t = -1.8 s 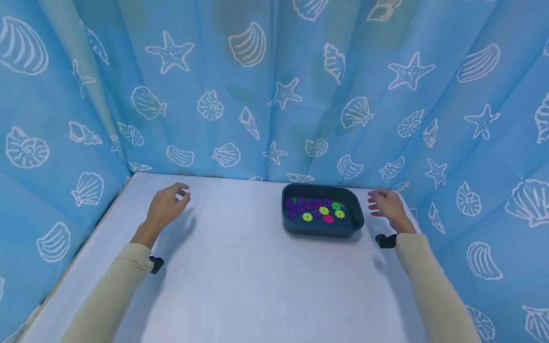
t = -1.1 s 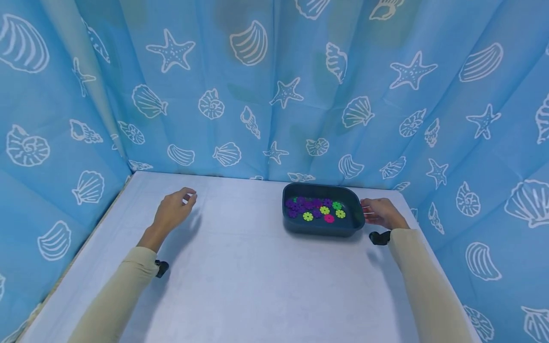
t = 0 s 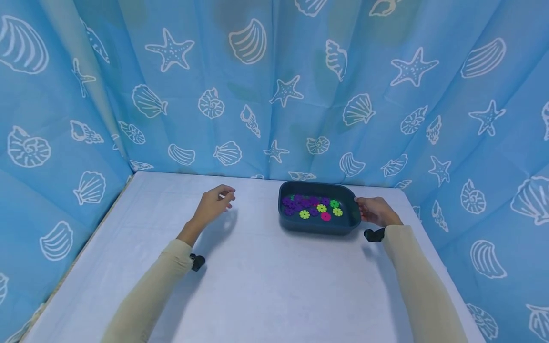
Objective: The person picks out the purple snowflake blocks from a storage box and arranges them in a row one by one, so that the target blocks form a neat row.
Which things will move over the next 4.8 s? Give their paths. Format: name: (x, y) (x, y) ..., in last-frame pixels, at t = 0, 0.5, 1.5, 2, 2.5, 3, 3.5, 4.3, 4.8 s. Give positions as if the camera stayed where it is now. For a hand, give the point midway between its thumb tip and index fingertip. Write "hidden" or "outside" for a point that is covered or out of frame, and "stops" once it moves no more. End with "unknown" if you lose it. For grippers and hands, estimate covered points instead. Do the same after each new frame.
purple snowflake block: hidden hidden hidden hidden (316, 199) (290, 183) (259, 191) (257, 200) (255, 201)
left hand: (241, 191) (300, 188) (321, 208) (323, 209) (323, 199) (298, 181) (269, 188) (266, 197) (264, 199)

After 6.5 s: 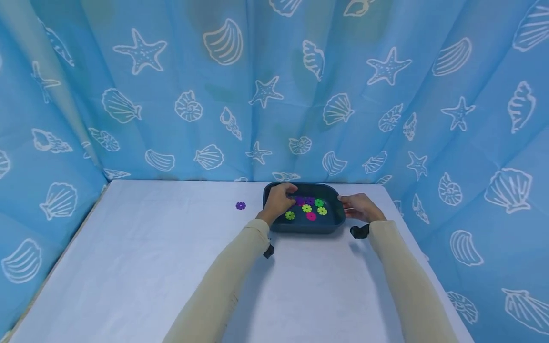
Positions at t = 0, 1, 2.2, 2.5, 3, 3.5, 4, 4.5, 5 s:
purple snowflake block: hidden hidden (277, 185) (257, 184) (232, 194) (229, 199) (230, 203) stops
left hand: (299, 194) (297, 202) (286, 184) (267, 183) (244, 192) (240, 198) stops

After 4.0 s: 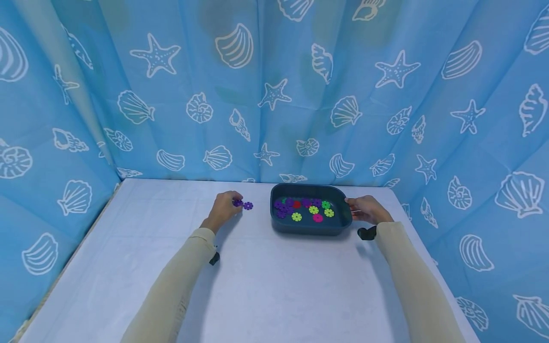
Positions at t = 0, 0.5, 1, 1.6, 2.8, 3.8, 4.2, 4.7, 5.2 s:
left hand: (248, 202) (247, 203) (248, 201) (246, 203) (296, 192) (294, 205) (299, 207) (301, 201) (300, 200)

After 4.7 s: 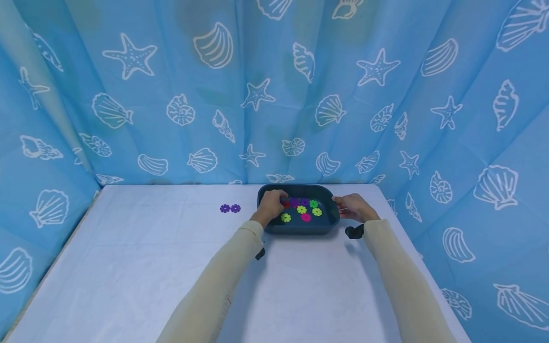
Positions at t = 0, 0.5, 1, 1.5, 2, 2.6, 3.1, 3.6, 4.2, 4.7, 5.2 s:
purple snowflake block: hidden hidden hidden (290, 202) (293, 198) (272, 185) (232, 188) (206, 203) (208, 206) (214, 207) (214, 207)
left hand: (289, 201) (288, 200) (290, 203) (295, 201) (300, 196) (281, 184) (242, 188) (218, 201) (220, 206) (224, 204) (225, 205)

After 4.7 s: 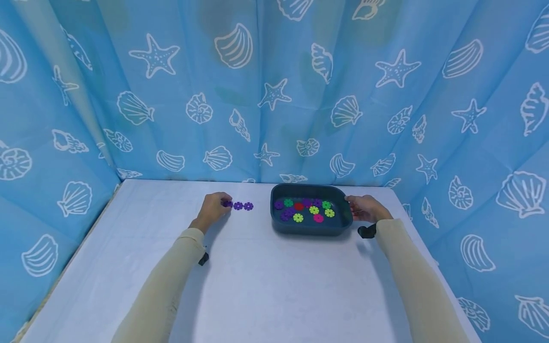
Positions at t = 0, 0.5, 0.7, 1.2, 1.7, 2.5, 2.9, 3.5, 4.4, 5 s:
purple snowflake block: hidden hidden hidden hidden hidden hidden hidden hidden (280, 189) (226, 193)
left hand: (237, 202) (238, 203) (240, 199) (280, 184) (308, 192) (301, 203) (300, 210) (305, 207) (288, 186) (237, 191)

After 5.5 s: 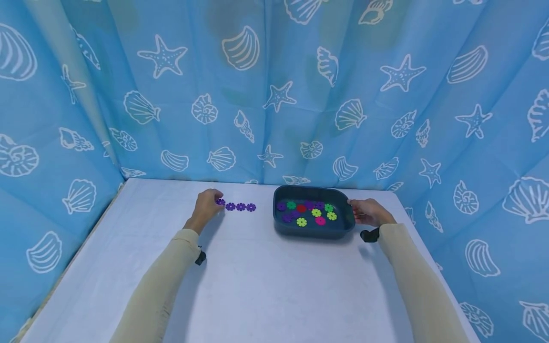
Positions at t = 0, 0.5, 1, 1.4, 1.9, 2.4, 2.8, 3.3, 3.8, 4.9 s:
left hand: (229, 200) (228, 202) (228, 203) (248, 188) (295, 190) (304, 205) (303, 212) (304, 215) (306, 216) (306, 196)

